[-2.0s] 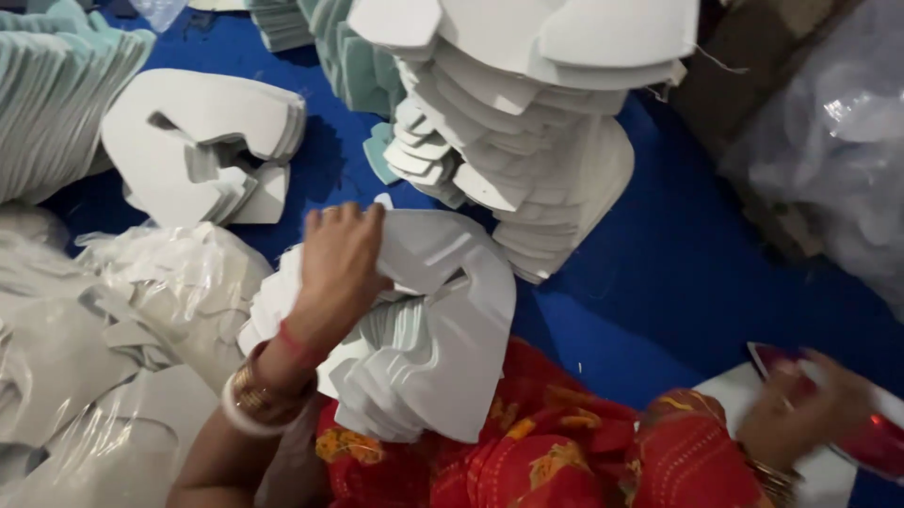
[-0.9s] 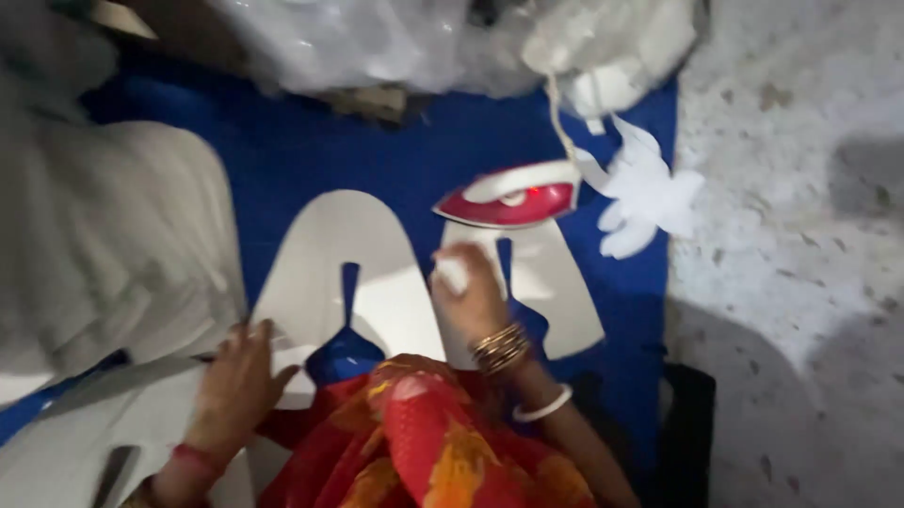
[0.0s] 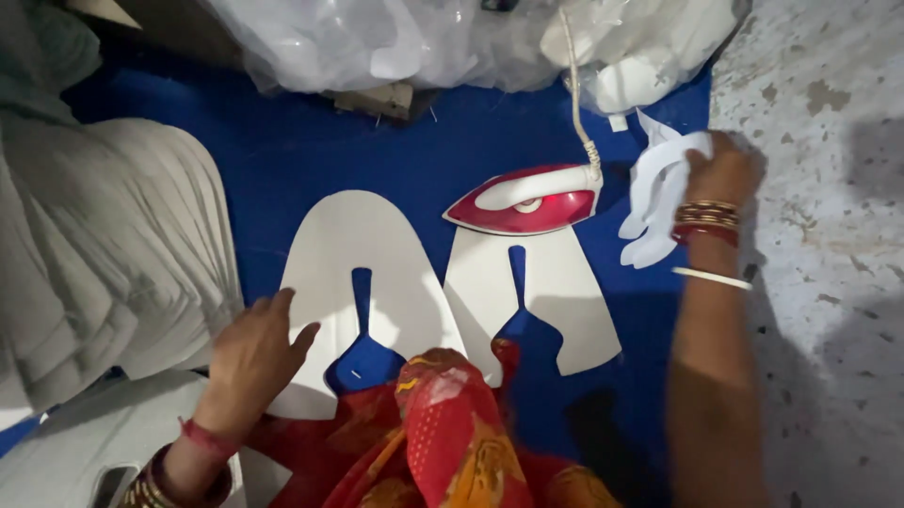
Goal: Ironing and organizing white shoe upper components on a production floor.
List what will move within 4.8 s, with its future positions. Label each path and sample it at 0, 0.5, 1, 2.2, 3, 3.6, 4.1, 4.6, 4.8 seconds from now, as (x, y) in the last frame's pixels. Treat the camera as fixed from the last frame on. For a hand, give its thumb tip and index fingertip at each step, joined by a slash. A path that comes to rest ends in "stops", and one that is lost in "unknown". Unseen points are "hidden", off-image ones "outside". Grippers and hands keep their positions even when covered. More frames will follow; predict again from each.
red and white electric iron: (525, 200) (525, 200) (525, 200) (532, 205) (522, 214) (511, 220) (569, 209) (528, 204) (538, 202)
thin white crescent toe reinforcement: (671, 158) (513, 187) (350, 216) (352, 207) stops
left hand: (313, 329)/(288, 297) (315, 297)/(311, 276) (312, 250)/(309, 241) (287, 231)/(289, 221) (503, 332)/(489, 290) stops

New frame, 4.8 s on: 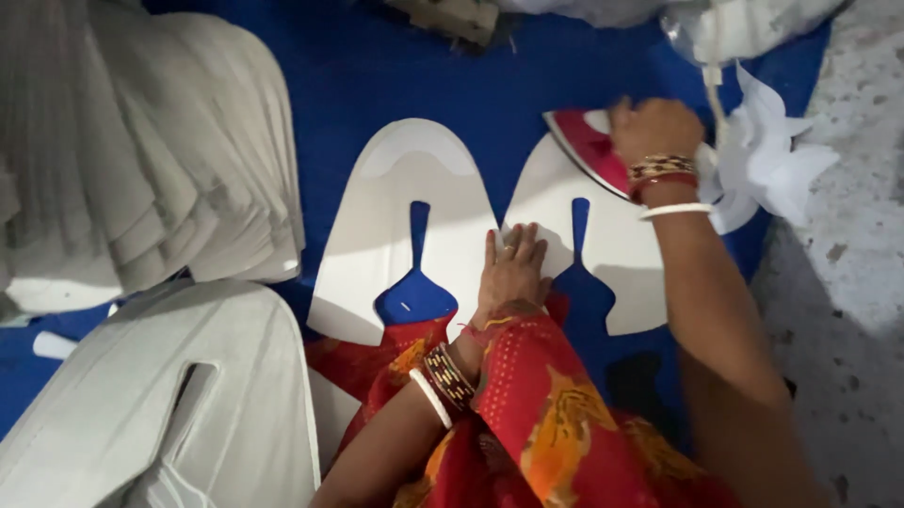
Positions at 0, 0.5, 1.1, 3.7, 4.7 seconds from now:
red and white electric iron: (614, 151) (612, 169) (607, 156) (443, 152) (443, 152)
white U-shaped shoe upper: (590, 219) (590, 219) (590, 219) hidden outside
white U-shaped shoe upper: hidden hidden hidden (151, 459) outside
left hand: (549, 280)/(544, 239) (553, 279)/(543, 238) (555, 279)/(543, 240) (112, 460)/(1, 474) outside
right hand: (623, 99)/(645, 127) (612, 126)/(634, 150) (610, 105)/(630, 128) unknown

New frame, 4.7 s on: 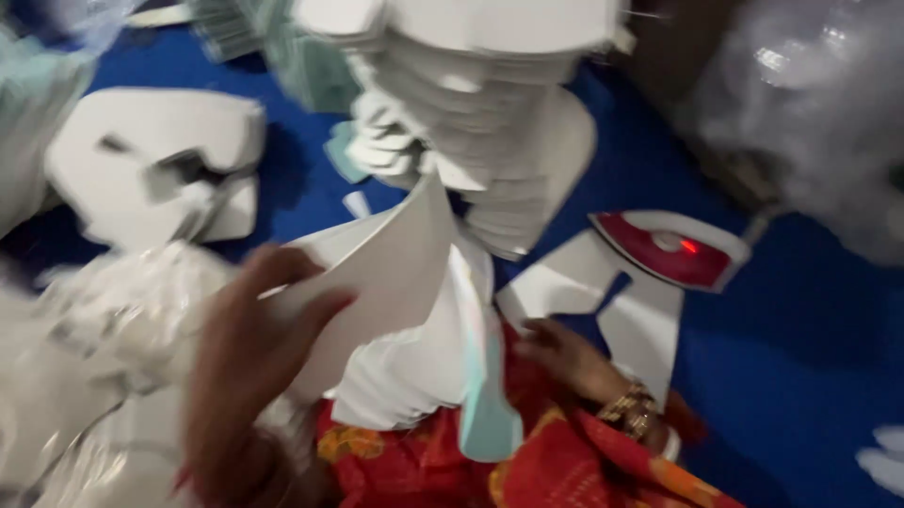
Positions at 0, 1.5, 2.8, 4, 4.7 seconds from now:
red and white electric iron: (671, 248) (671, 248) (671, 248) (658, 227) (637, 222)
white U-shaped shoe upper: (403, 289) (746, 369) stops
thin white crescent toe reinforcement: hidden outside (780, 328) (773, 315) (773, 315)
left hand: (345, 292)/(314, 267) (629, 382)/(641, 341) (646, 387)/(655, 335) (612, 323)/(601, 268) (609, 319)/(599, 266)
right hand: (527, 345)/(526, 323) (859, 457)/(866, 470) (806, 359)/(810, 352) (625, 203)/(667, 217) (600, 205)/(644, 212)

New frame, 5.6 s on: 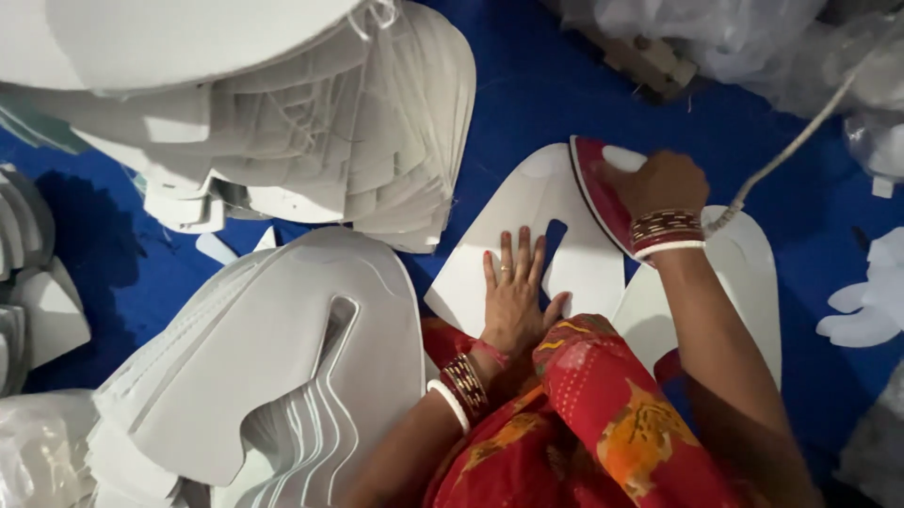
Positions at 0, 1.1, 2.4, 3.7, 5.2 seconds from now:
red and white electric iron: (629, 195) (600, 197) (576, 206) (626, 211) (664, 161)
left hand: (569, 292)/(540, 233) (504, 183)/(498, 164) (509, 210)/(486, 190) (521, 210)/(528, 168) (518, 210)/(515, 166)
right hand: (593, 162)/(648, 178) (574, 171)/(627, 179) (533, 189)/(589, 185) (587, 192)/(643, 206) (635, 126)/(684, 143)

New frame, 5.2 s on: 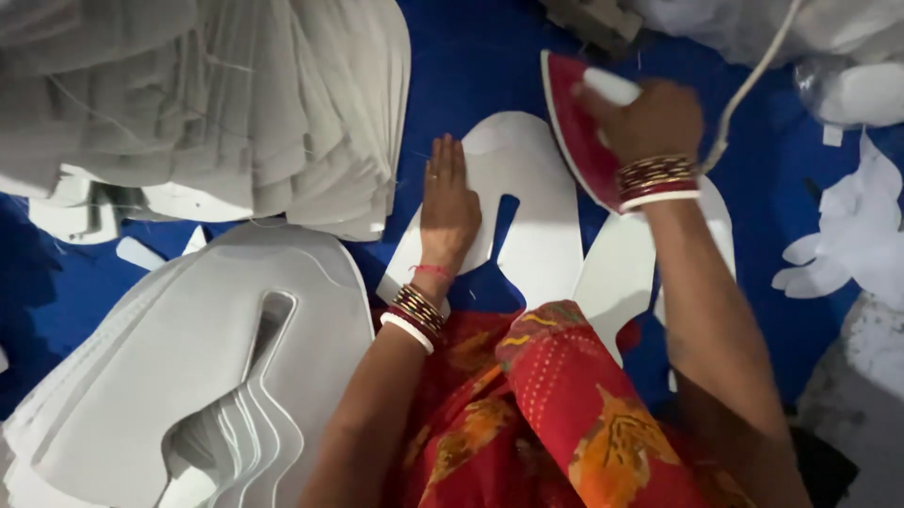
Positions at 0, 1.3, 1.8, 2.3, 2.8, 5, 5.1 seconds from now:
red and white electric iron: (607, 130) (684, 225) stops
white U-shaped shoe upper: (508, 209) (600, 100) (637, 269) outside outside hidden outside
white U-shaped shoe upper: (261, 299) (261, 299) (261, 299) (261, 299) (296, 286) (273, 286) (274, 287)
thin white crescent toe reinforcement: (506, 131) outside hidden hidden hidden hidden hidden
left hand: (464, 191)/(455, 144) (510, 134)/(512, 88) outside unknown
right hand: (572, 94)/(625, 110) (650, 221)/(693, 158) (697, 233)/(756, 185) outside/(489, 446) outside unknown

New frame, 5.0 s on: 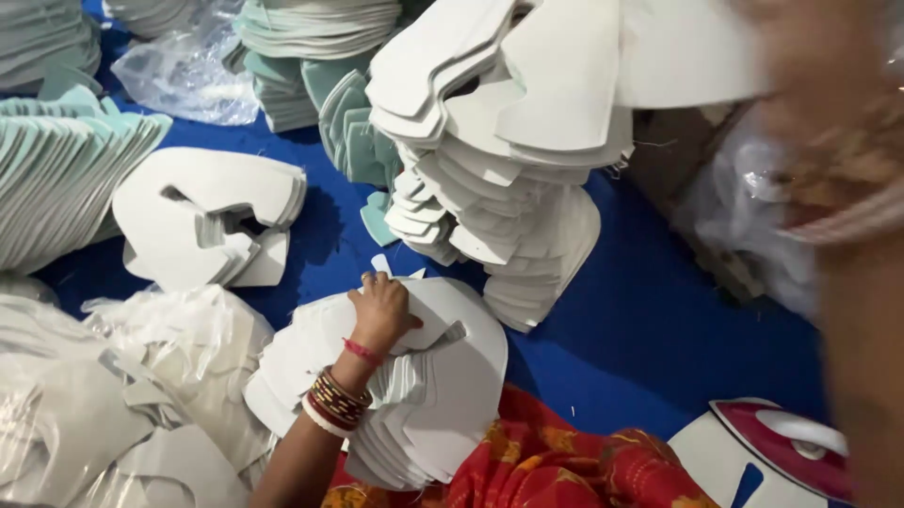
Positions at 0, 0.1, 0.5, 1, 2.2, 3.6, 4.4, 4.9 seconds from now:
red and white electric iron: (788, 444) (788, 444) (788, 444) (788, 444) (788, 444) (788, 444) (787, 437) (809, 446)
white U-shaped shoe upper: (678, 49) (610, 47) (545, 92) hidden hidden hidden hidden hidden
white U-shaped shoe upper: (431, 332) (434, 331) (429, 365) hidden (617, 378) (622, 359) stops
thin white crescent toe reinforcement: hidden hidden hidden outside (625, 320) (648, 317) stops
left hand: (418, 325)/(396, 288) (420, 327)/(397, 289) (430, 328)/(444, 316) unknown
right hand: (652, 42)/outside (628, 54)/(658, 8) (645, 77)/(679, 51) outside (653, 395)/(701, 378) (665, 337)/(685, 339) (817, 407)/(833, 441) (842, 422)/(861, 458)

